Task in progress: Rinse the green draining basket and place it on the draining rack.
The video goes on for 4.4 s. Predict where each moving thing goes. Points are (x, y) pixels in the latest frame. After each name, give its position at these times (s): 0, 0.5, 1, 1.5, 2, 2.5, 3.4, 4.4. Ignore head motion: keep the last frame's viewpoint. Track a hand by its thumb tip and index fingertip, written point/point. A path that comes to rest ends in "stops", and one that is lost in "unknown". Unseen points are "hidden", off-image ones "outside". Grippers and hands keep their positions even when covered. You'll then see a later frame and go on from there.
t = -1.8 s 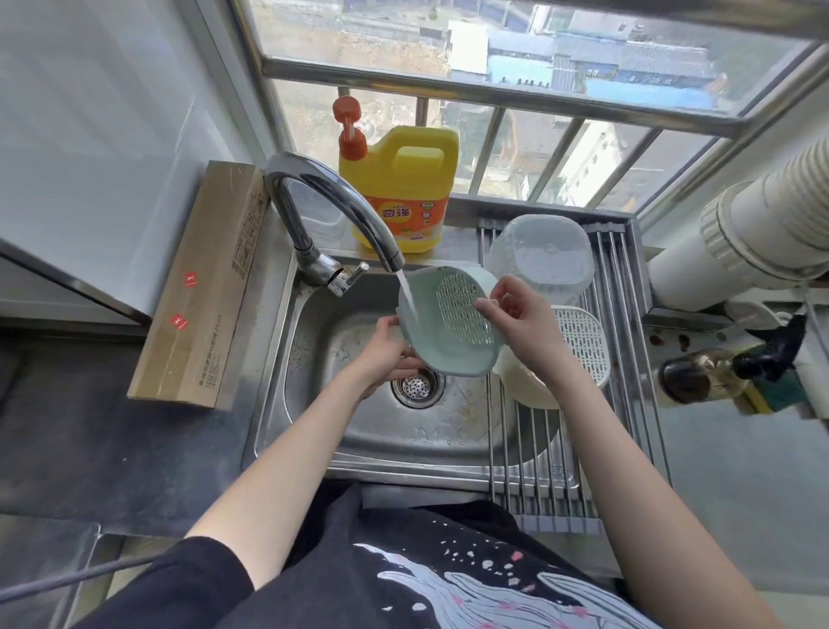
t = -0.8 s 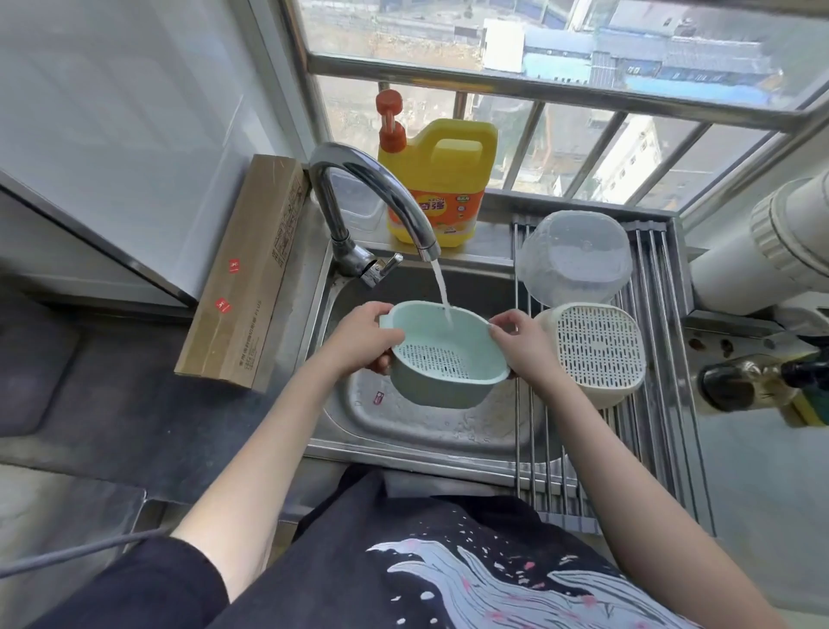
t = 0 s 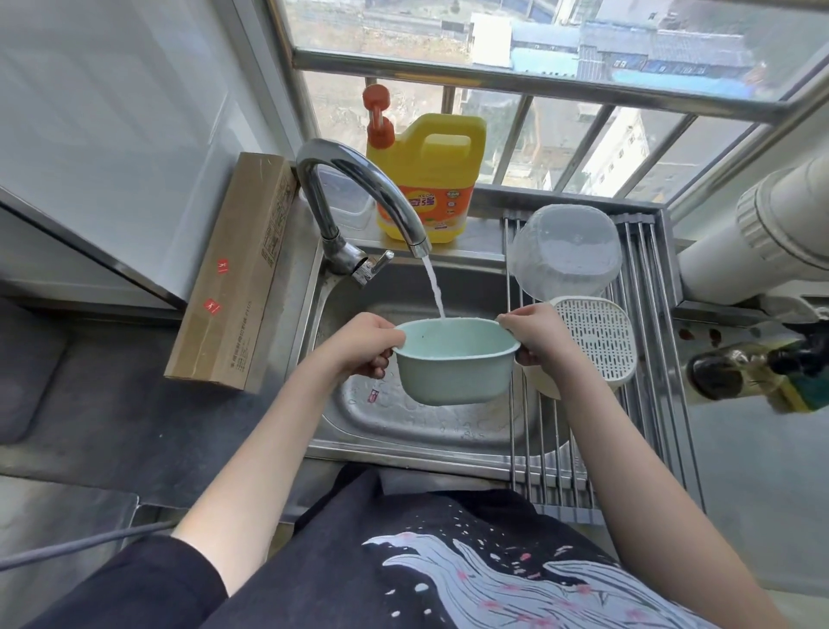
green draining basket: (455, 358) (471, 334) (478, 313) (481, 283) (424, 331) (425, 345) (448, 350) (431, 367)
left hand: (394, 346)/(400, 342) (413, 329)/(430, 309) (430, 320)/(418, 313) (434, 284)/(423, 279) (399, 306)/(391, 305) (376, 342)/(375, 335) (394, 362)/(398, 360) (377, 312)/(424, 337)
right hand: (507, 327)/(504, 333) (524, 296)/(516, 294) (530, 284)/(533, 281) (534, 301)/(536, 282) (465, 342)/(462, 327) (481, 331)/(473, 300) (512, 326)/(480, 307) (475, 381)/(482, 379)

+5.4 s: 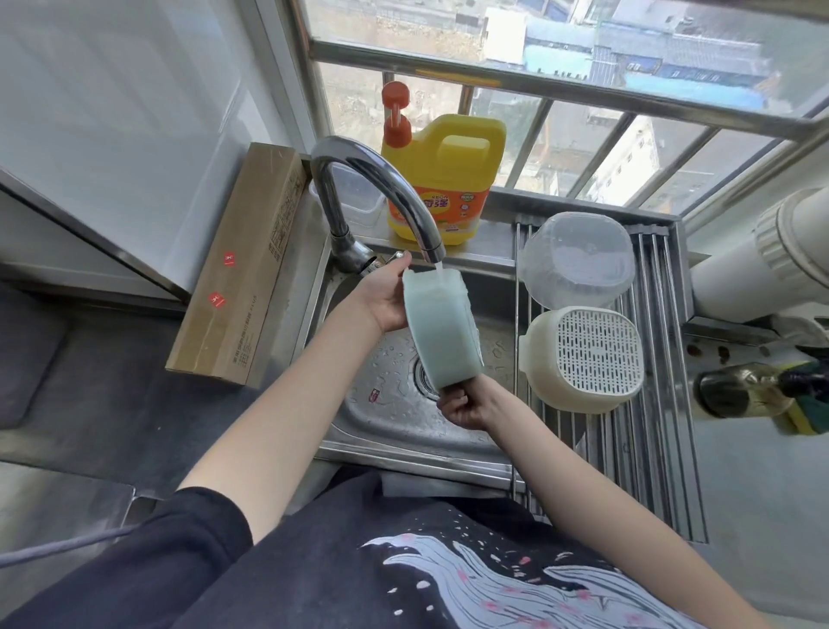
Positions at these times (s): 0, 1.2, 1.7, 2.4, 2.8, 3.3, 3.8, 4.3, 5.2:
green draining basket: (442, 326) (441, 320) (423, 309) (401, 326) (420, 318) (441, 321) (435, 317) (432, 314) (423, 308)
left hand: (412, 255)/(450, 274) (386, 286)/(400, 289) (385, 329)/(387, 326) (358, 298)/(398, 324) (378, 273)/(406, 283) (381, 277)/(400, 297) (376, 282)/(417, 296) (383, 269)/(409, 277) (389, 329)/(397, 323)
right hand: (441, 388)/(449, 379) (460, 334)/(446, 329) (475, 297)/(458, 307) (414, 333)/(414, 315) (431, 354)/(431, 328) (515, 309)/(471, 304) (504, 318)/(447, 317) (447, 354)/(438, 348) (482, 293)/(462, 292)

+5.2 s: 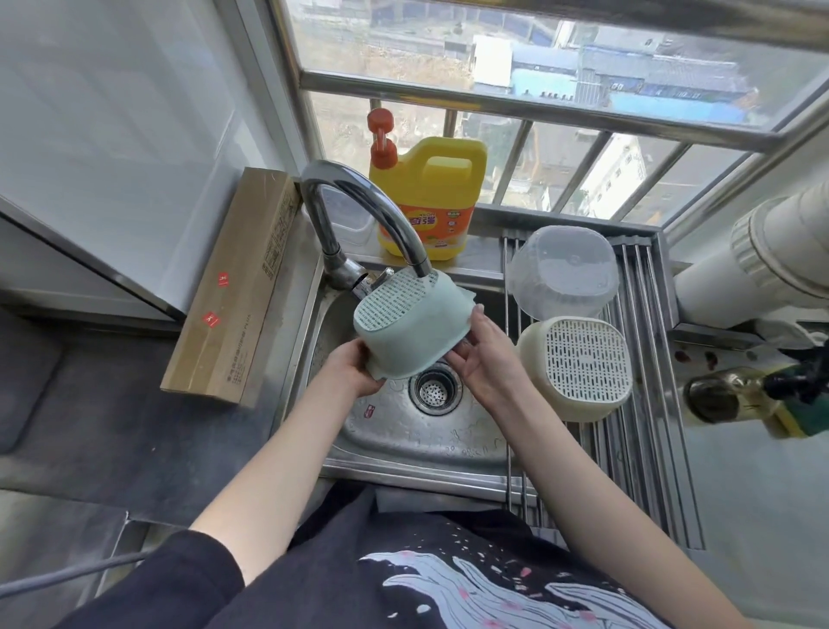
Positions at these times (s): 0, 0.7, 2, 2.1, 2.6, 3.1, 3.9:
green draining basket: (413, 322) (425, 326) (454, 343) (452, 348) (444, 378) (451, 382) (405, 380)
chrome faucet lever: (376, 281) (376, 281) (376, 281) (376, 281) (383, 272) (374, 262) (373, 274)
left hand: (381, 343)/(389, 337) (393, 345)/(395, 323) (407, 300)/(382, 323) (411, 280)/(399, 306) (384, 260)/(401, 269) (378, 259)/(372, 255) (367, 354)/(370, 359)
right hand: (470, 305)/(451, 305) (427, 398)/(409, 385) (493, 325)/(491, 290) (491, 350)/(478, 305) (474, 401)/(457, 346) (488, 396)/(467, 346) (451, 406)/(472, 348)

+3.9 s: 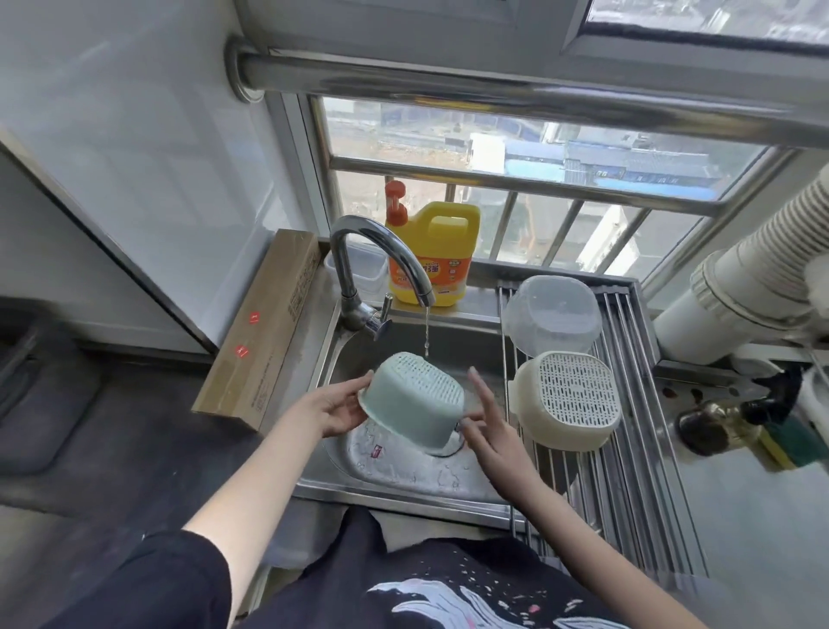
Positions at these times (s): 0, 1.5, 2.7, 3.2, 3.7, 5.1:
green draining basket: (413, 401) (440, 397) (469, 457) (567, 496) stops
left hand: (379, 381)/(381, 386) (425, 390)/(424, 384) (442, 453)/(437, 455) (551, 487)/(508, 479) (558, 489)/(513, 472) (552, 485)/(507, 478)
right hand: (455, 419)/(471, 368) (471, 368)/(458, 380) (499, 424)/(520, 434) (610, 466)/(600, 477) (587, 428)/(624, 392) (527, 323)/(559, 289)

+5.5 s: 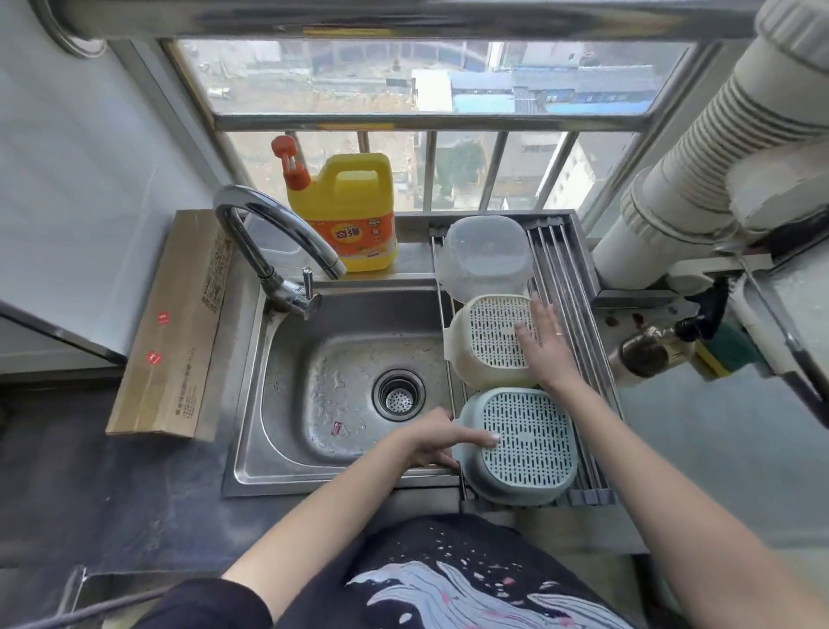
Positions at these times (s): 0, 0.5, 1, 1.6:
green draining basket: (517, 445) (499, 444) stops
left hand: (496, 441)/(458, 422) (484, 435)/(436, 398) (482, 435)/(448, 384) (484, 437)/(447, 390)
right hand: (515, 322)/(531, 294) (495, 322)/(513, 290) (516, 391)/(538, 357) (506, 383)/(529, 343)

